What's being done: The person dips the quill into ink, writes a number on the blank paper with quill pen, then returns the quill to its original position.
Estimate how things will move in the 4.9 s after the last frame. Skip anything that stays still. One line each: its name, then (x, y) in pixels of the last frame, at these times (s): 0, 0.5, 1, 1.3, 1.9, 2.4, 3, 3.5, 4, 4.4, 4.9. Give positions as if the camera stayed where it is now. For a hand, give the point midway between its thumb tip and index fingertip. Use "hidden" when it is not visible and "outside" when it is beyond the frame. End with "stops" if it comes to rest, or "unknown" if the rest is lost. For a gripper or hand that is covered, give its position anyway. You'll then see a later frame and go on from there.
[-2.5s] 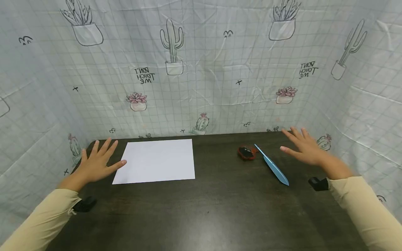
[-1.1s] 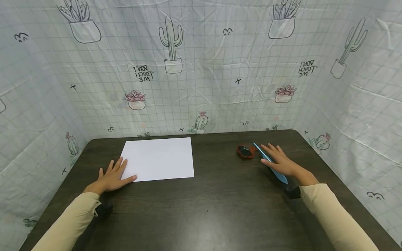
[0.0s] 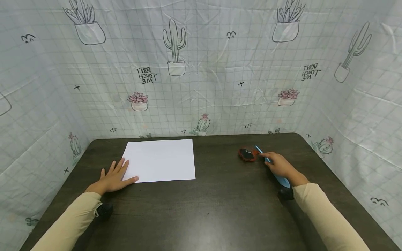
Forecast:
blue feather quill pen: (273, 167) (273, 169) (271, 169) (269, 166) (272, 160) (285, 156) (283, 154) (288, 152) (284, 153) (282, 147) (272, 143)
right hand: (268, 158) (268, 158) (270, 156) (272, 150) (273, 148) (273, 150) (273, 150) (269, 150) (264, 152) (263, 150) (259, 151)

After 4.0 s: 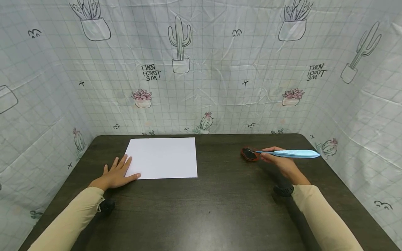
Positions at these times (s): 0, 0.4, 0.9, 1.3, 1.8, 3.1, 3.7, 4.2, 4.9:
blue feather quill pen: (287, 153) (285, 147) (276, 143) (269, 140) stops
right hand: (267, 152) (267, 150) (262, 151) (260, 152) (260, 152) (260, 152) (259, 153) (258, 154) (261, 152)

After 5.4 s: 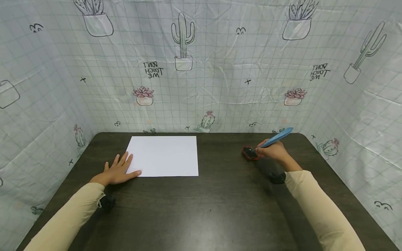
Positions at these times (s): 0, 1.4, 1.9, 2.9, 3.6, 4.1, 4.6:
blue feather quill pen: (274, 139) (207, 137) (192, 141) (182, 143) stops
right hand: (262, 149) (201, 141) (189, 144) (181, 145) stops

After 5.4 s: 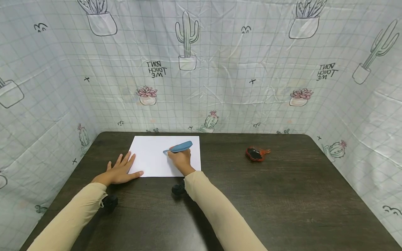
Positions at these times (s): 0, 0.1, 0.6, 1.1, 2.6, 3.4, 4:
blue feather quill pen: (178, 148) (178, 148) (176, 150) (175, 151) (183, 153) (189, 150) (187, 149)
right hand: (176, 151) (176, 151) (174, 154) (173, 158) (182, 162) (187, 158) (185, 154)

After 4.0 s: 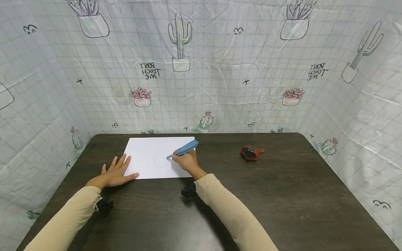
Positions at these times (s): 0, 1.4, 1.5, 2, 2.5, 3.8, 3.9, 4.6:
blue feather quill pen: (183, 150) (173, 153) (172, 153) (172, 154) (172, 151) (221, 136) (228, 136) (266, 141)
right hand: (181, 155) (170, 158) (170, 158) (169, 160) (169, 156) (215, 139) (220, 139) (255, 141)

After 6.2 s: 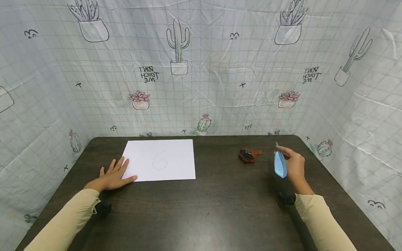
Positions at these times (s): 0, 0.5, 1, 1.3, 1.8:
blue feather quill pen: (280, 160) (278, 156) (274, 163) (270, 166) (270, 169)
right hand: (282, 149) (286, 144) (280, 149) (275, 151) (270, 155)

